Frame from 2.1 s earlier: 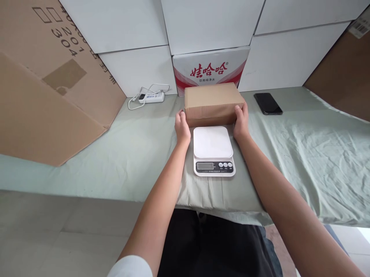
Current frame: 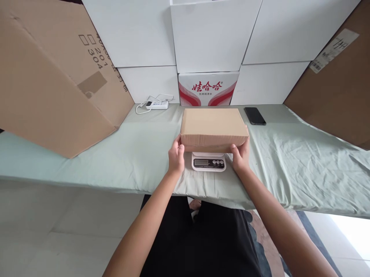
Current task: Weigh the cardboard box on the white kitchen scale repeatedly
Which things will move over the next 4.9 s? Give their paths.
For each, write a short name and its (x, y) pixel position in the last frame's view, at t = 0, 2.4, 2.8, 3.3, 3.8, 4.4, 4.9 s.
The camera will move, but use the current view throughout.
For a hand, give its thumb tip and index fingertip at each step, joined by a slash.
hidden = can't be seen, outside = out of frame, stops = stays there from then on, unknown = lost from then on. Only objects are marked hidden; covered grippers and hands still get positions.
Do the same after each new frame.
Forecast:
small brown cardboard box: (213, 130) (208, 114) (209, 109) (215, 127) (214, 129) (215, 130) (218, 97)
left hand: (182, 142)/(185, 133) (182, 118)/(186, 117) (186, 116)/(189, 114) (181, 145)/(187, 134) (182, 146)/(186, 136) (182, 146)/(184, 133) (178, 113)/(185, 113)
right hand: (230, 145)/(239, 126) (227, 118)/(227, 111) (227, 118)/(233, 103) (234, 145)/(245, 123) (234, 144)/(245, 124) (240, 143)/(244, 124) (237, 117)/(244, 94)

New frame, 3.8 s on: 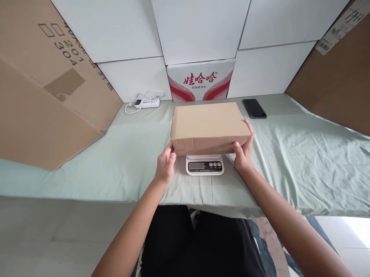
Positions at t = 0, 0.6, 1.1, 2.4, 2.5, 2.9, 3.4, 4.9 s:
small brown cardboard box: (209, 129) (210, 129) (211, 92) (205, 111) (205, 112) (205, 112) (205, 112) (212, 126)
left hand: (174, 151)/(179, 138) (173, 151)/(176, 134) (165, 113)/(175, 111) (179, 117)/(179, 116) (178, 117)/(177, 115) (176, 117)/(177, 116) (178, 117)/(181, 116) (176, 142)/(179, 135)
right hand: (232, 145)/(244, 120) (239, 143)/(243, 120) (234, 115)/(242, 85) (222, 116)/(226, 102) (223, 116)/(228, 102) (227, 113)/(228, 107) (226, 113)/(223, 110) (232, 141)/(247, 117)

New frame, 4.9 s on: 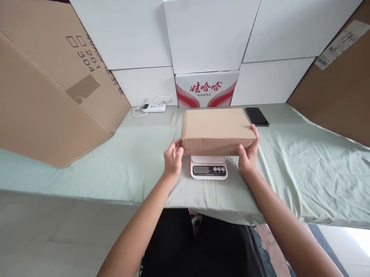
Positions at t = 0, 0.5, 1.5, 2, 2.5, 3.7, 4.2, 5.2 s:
small brown cardboard box: (216, 132) (215, 132) (215, 133) (214, 131) (215, 103) (209, 118) stops
left hand: (182, 146)/(184, 139) (180, 147)/(181, 137) (175, 143)/(177, 134) (181, 144)/(186, 141) (180, 112)/(186, 110) (177, 119)/(182, 119) (175, 120)/(182, 120) (180, 120)/(187, 120)
right hand: (236, 147)/(250, 125) (236, 146)/(248, 126) (262, 137)/(254, 125) (249, 144)/(241, 126) unknown

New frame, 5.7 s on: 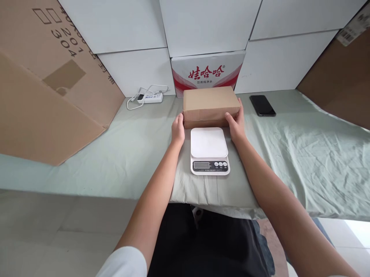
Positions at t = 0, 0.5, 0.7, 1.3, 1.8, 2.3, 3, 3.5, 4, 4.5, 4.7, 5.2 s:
small brown cardboard box: (210, 107) (212, 100) (216, 99) (214, 124) (214, 124) (213, 124) (217, 100) (210, 107) (211, 107) (213, 102) (224, 120) (214, 123)
right hand: (225, 115)/(234, 99) (231, 114)/(244, 90) (241, 129)/(260, 90) (234, 149)/(251, 114) (235, 148)/(250, 114) (243, 144)/(252, 114) (245, 129)/(257, 96) (229, 112)/(233, 99) (231, 112)/(235, 101) (234, 121)/(238, 100) (241, 140)/(254, 111) (234, 146)/(250, 117)

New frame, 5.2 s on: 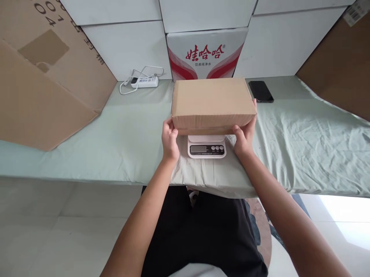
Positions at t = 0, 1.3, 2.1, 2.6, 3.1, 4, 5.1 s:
small brown cardboard box: (213, 107) (217, 70) (208, 91) (208, 91) (214, 89) (216, 109) (205, 94)
left hand: (177, 127)/(177, 120) (166, 79)/(178, 80) (176, 94)/(183, 95) (176, 95)/(181, 94) unknown
right hand: (232, 130)/(249, 101) (256, 82)/(270, 49) (225, 97)/(235, 80) unknown

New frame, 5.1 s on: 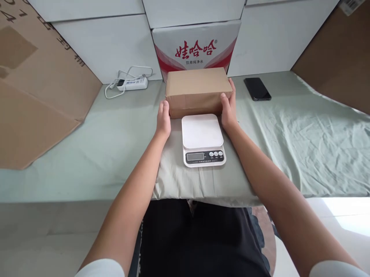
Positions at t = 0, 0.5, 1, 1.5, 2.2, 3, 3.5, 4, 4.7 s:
small brown cardboard box: (198, 92) (199, 92) (207, 105) (209, 107) (202, 93) (211, 112) (209, 113) (207, 78) (204, 93)
left hand: (163, 100)/(173, 98) (158, 98)/(172, 95) (156, 133)/(174, 115) (154, 127)/(175, 112) (163, 99)/(172, 94) (160, 146)/(171, 121) (161, 143)/(168, 121) (154, 101)/(167, 91) (170, 101)/(176, 100)
right hand: (223, 93)/(223, 78) (226, 97)/(229, 80) (244, 127)/(255, 88) (244, 120)/(254, 88) (233, 94)/(237, 79) (243, 140)/(257, 101) (241, 134)/(254, 101) (243, 93)/(255, 54) (226, 99)/(233, 82)

